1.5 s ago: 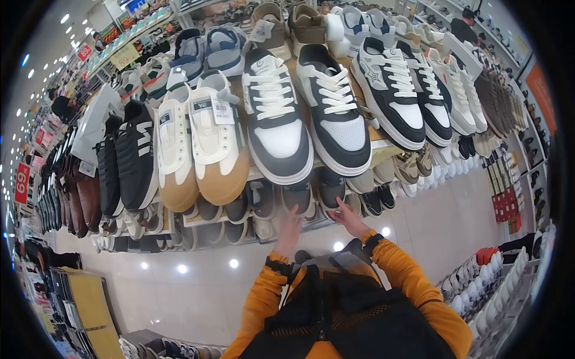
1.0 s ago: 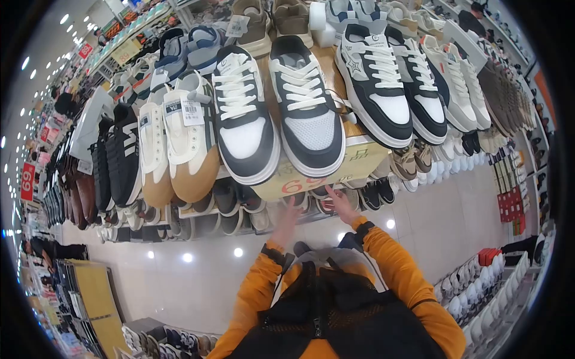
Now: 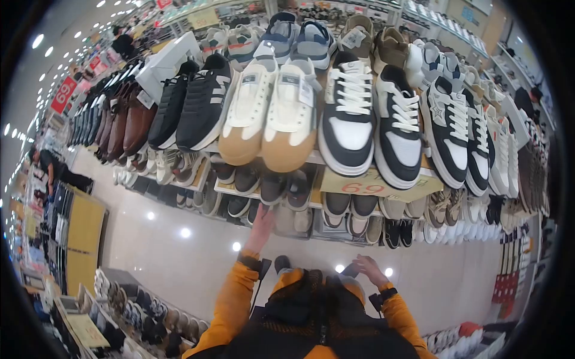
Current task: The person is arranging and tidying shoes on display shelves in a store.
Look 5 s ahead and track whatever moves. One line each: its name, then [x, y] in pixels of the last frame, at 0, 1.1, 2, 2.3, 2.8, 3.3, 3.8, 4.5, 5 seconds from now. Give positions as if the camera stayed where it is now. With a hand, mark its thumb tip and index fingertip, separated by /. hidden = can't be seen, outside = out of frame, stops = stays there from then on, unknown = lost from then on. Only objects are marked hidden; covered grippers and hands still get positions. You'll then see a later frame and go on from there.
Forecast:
dark grey sneaker with white sole: [299, 188] [302, 182] [277, 210] [256, 197] [229, 204] [268, 190] [282, 183] [283, 184] [280, 179]
dark grey sneaker with white sole: [273, 186] [273, 186] [273, 186] [273, 186] [275, 178] [307, 198] [305, 193] [307, 188] [307, 183]
left hand: [260, 210]/[263, 206] [270, 196]/[268, 190] [248, 232]/[257, 221] [241, 230]/[244, 216] [220, 236]/[223, 225] [255, 217]/[258, 204] [275, 203]/[278, 203] [281, 201]/[284, 197] [223, 183]/[225, 186]
right hand: [360, 256]/[357, 257] [308, 189]/[307, 192] [324, 195]/[316, 191] [281, 202]/[278, 202] [275, 193]/[277, 199] [305, 223]/[305, 228] [304, 209]/[304, 215] [307, 195]/[314, 203] [313, 225]/[308, 233]

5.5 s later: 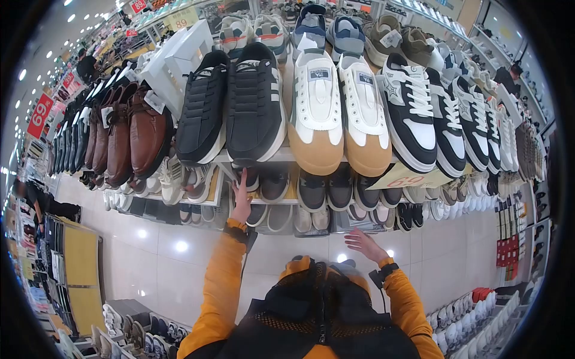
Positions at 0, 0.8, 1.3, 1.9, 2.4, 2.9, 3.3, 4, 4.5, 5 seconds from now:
dark grey sneaker with red heel mark: [247, 180] [248, 230] [304, 294] [247, 229] [238, 177] [244, 179] [247, 184] stops
cream sneaker with grey stripes: [198, 182] [198, 182] [198, 182] [198, 182] [198, 182] [198, 182] [198, 182] [198, 182] [194, 182] [188, 189]
left hand: [257, 189]/[243, 171] [233, 269]/[234, 257] [253, 298]/[257, 287] [194, 235]/[213, 227] [163, 256]/[181, 252] [169, 261]/[186, 259] [191, 238]/[205, 237] [160, 207]/[171, 205] [132, 229]/[142, 230] [135, 233]/[144, 234]
right hand: [358, 229]/[349, 234] [352, 240]/[344, 245] [338, 269]/[325, 268] [271, 261]/[272, 247] [244, 191]/[248, 185] [249, 193]/[255, 200] [255, 194]/[251, 213] [218, 231]/[225, 234] [187, 195]/[200, 195] [188, 206]/[192, 208]

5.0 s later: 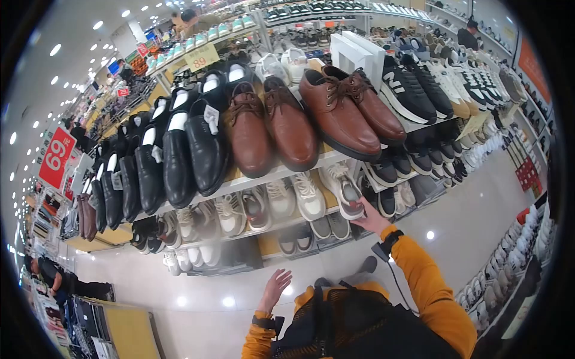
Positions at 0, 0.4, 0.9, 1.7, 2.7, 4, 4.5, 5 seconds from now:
cream sneaker with grey stripes: [343, 189] [361, 233] [310, 251] [289, 220] [320, 196] [313, 194] stops
cream sneaker with grey stripes: [308, 196] [308, 196] [308, 196] [324, 202] [348, 189] [338, 187] stops
cream sneaker with brown heel: [255, 207] [255, 207] [255, 207] [255, 207] [255, 207] [257, 214] [251, 232] [283, 276]
left hand: [276, 273]/[284, 270] [304, 244]/[310, 240] [292, 274]/[290, 257] [290, 252]/[284, 241] [326, 208]/[307, 205] [260, 217]/[258, 213] [237, 263]/[240, 257] [243, 278]/[246, 272]
right hand: [359, 200]/[357, 204] [396, 252]/[388, 250] [345, 225]/[340, 210] [337, 216]/[337, 221] [355, 196]/[352, 205] [331, 262]/[328, 265] [307, 257]/[304, 261] [312, 266]/[311, 263]

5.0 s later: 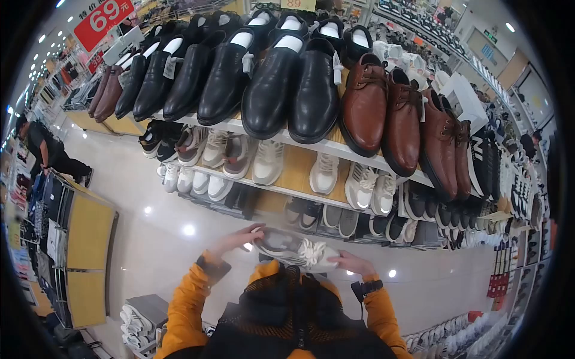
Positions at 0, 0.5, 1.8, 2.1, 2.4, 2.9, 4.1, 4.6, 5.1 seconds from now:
cream sneaker with brown heel: [297, 250] [301, 198] [297, 178] [305, 176] stops
beige laced sneaker with brown heel: [238, 156] [238, 156] [238, 156] [238, 156] [238, 156] [238, 156] [208, 207] [225, 187] [231, 162]
left hand: [262, 236]/[262, 229] [282, 195]/[279, 183] [301, 201]/[284, 180] [310, 193]/[293, 173] [316, 186]/[293, 174] [262, 198]/[258, 197] [182, 211]/[186, 199] [205, 189]/[209, 172] [229, 179]/[222, 161]
right hand: [330, 254]/[325, 250] [310, 237]/[309, 223] [332, 192]/[330, 198] [335, 194]/[332, 201] [336, 193]/[332, 199] [310, 220]/[306, 225] [232, 201]/[241, 198] [244, 228]/[257, 224] [238, 171]/[240, 176]

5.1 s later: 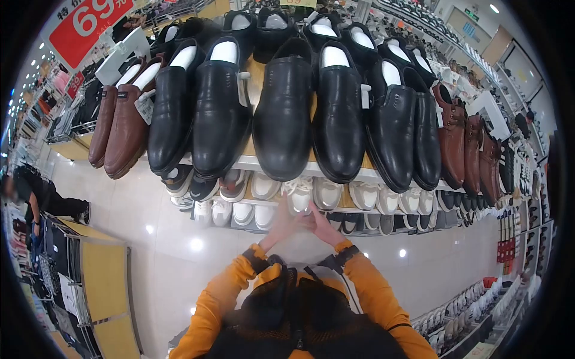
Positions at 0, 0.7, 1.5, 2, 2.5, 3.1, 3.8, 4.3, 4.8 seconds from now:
beige laced sneaker with brown heel: [298, 195] [310, 190] [294, 188] stops
beige laced sneaker: [327, 193] [340, 193] [322, 192] stops
off-white striped sneaker with brown heel: [234, 185] [234, 185] [232, 183] [222, 186] [233, 229] [236, 185] [233, 181] [237, 182] [231, 184]
left hand: [302, 214]/[284, 194] [315, 203]/[293, 181] [228, 189]/[222, 185] [219, 211]/[214, 197] [192, 211]/[202, 215] [230, 194]/[219, 180] [246, 204]/[223, 178] [248, 202]/[227, 175] [181, 191]/[178, 194]
right hand: [309, 203]/[304, 206] [341, 200]/[334, 206] [291, 232]/[284, 234] [271, 218]/[262, 221] [276, 227]/[264, 228] [233, 207]/[230, 200] [261, 191]/[258, 200] [265, 201]/[269, 203] [269, 223]/[263, 229]

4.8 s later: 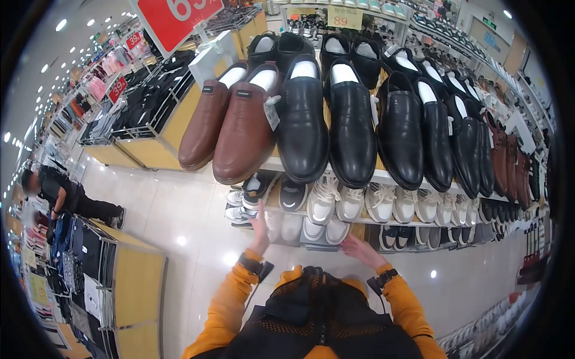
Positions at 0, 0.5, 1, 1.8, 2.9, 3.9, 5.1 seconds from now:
black sneaker with white sole: [258, 188] [253, 189] [264, 258] [258, 190] [262, 195] stops
left hand: [262, 205]/[253, 207] [236, 195]/[245, 196] [221, 241]/[221, 229] [258, 218]/[245, 212] [273, 202]/[251, 192] [328, 218]/[331, 206] [395, 284]/[392, 274]
right hand: [353, 235]/[344, 242] [342, 244]/[333, 254] [300, 240]/[291, 236] [264, 197]/[261, 199] [276, 204]/[294, 187] [348, 212]/[362, 207] [436, 278]/[431, 275]

